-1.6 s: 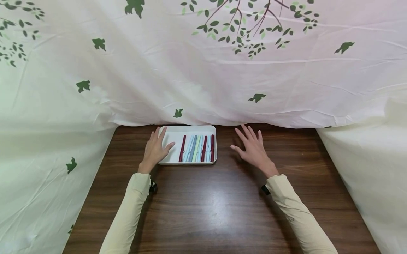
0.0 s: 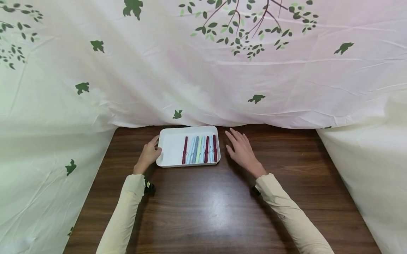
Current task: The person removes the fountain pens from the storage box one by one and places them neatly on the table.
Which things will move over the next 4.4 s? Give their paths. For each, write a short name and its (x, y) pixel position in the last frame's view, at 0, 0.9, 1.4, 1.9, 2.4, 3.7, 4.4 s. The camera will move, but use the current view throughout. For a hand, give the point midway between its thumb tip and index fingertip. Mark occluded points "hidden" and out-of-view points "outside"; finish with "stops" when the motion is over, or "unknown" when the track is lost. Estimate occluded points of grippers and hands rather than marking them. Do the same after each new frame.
dark red fountain pen: (215, 148) (215, 148) (215, 148) (217, 147) (219, 146) (213, 146) (216, 136)
right hand: (230, 139) (223, 143) (217, 142) (214, 143) (219, 145) (216, 147) (220, 138)

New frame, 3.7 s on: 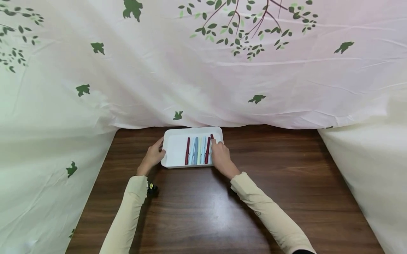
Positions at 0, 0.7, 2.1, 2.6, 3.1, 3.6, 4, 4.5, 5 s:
dark red fountain pen: (214, 146) (217, 136) (232, 145) (233, 145) hidden hidden hidden hidden (234, 145)
right hand: (217, 147) (220, 139) (234, 147) (234, 147) (232, 141) (230, 139) (227, 137) (218, 140) (214, 147)

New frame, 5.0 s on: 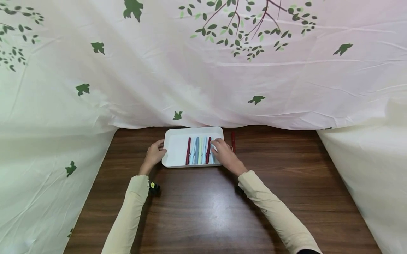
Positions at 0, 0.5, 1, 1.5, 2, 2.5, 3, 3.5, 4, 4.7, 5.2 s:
light blue fountain pen: (212, 151) (213, 149) (212, 149) (212, 147) (212, 141) (217, 136) (224, 136) (231, 135) (239, 138) (239, 142) (239, 143)
right hand: (213, 147) (215, 153) (215, 150) (214, 148) (215, 144) (220, 138) (227, 138) (234, 138) (242, 140) (242, 145) (242, 144)

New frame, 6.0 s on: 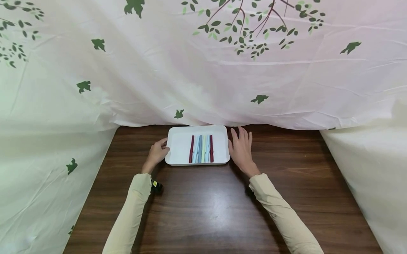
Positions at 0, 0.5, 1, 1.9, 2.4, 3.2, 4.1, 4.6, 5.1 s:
dark red fountain pen: (212, 148) (212, 148) (212, 148) (218, 145) (223, 138) (244, 135) (248, 143) stops
right hand: (234, 135) (218, 143) (214, 151) (219, 149) (225, 143) (247, 137) (252, 146) (253, 145) (250, 136)

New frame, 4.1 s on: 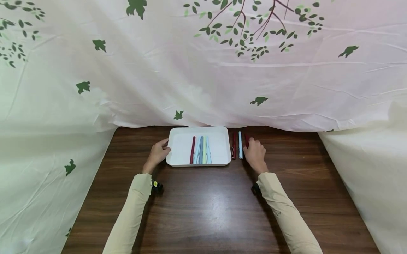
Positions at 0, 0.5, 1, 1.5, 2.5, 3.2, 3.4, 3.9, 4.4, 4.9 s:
light blue fountain pen: (209, 150) (209, 150) (209, 150) (209, 150) (211, 149) (214, 148) (215, 148) (223, 142) (237, 136) (246, 137)
right hand: (251, 148) (252, 146) (249, 137) (228, 138) (213, 151) (216, 148) (217, 147) (226, 140) (240, 137) (249, 137)

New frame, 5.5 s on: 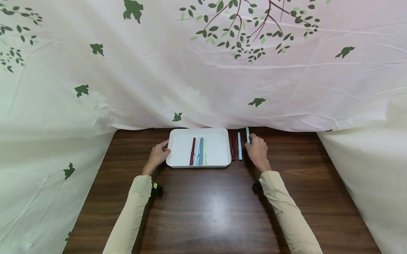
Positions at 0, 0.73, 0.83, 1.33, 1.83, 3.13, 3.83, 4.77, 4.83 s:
light blue fountain pen: (249, 139) (253, 144) (253, 144) (253, 144) hidden (254, 145) stops
right hand: (252, 140) (257, 145) (258, 146) (258, 144) (252, 136) (220, 140) (209, 147) (213, 153) (213, 153)

